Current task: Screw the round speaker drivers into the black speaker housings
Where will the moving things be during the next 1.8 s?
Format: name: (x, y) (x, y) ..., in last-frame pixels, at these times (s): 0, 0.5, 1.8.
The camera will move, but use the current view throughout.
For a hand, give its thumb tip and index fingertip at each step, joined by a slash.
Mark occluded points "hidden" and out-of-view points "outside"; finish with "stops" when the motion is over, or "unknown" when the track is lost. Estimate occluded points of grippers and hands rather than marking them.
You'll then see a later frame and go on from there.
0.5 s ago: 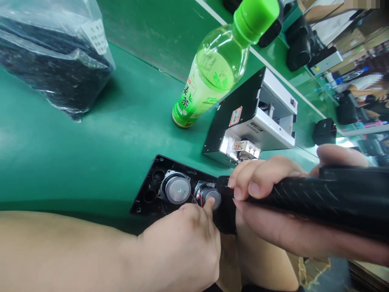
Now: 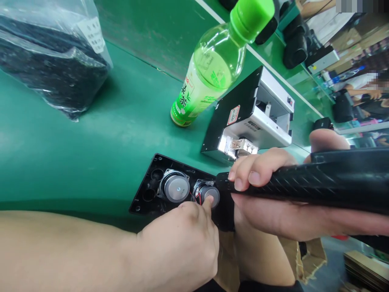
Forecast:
black electric screwdriver: (322, 180) (321, 254) hidden
left hand: (204, 234)/(209, 213) (206, 237)/(201, 229) (196, 218)/(197, 213)

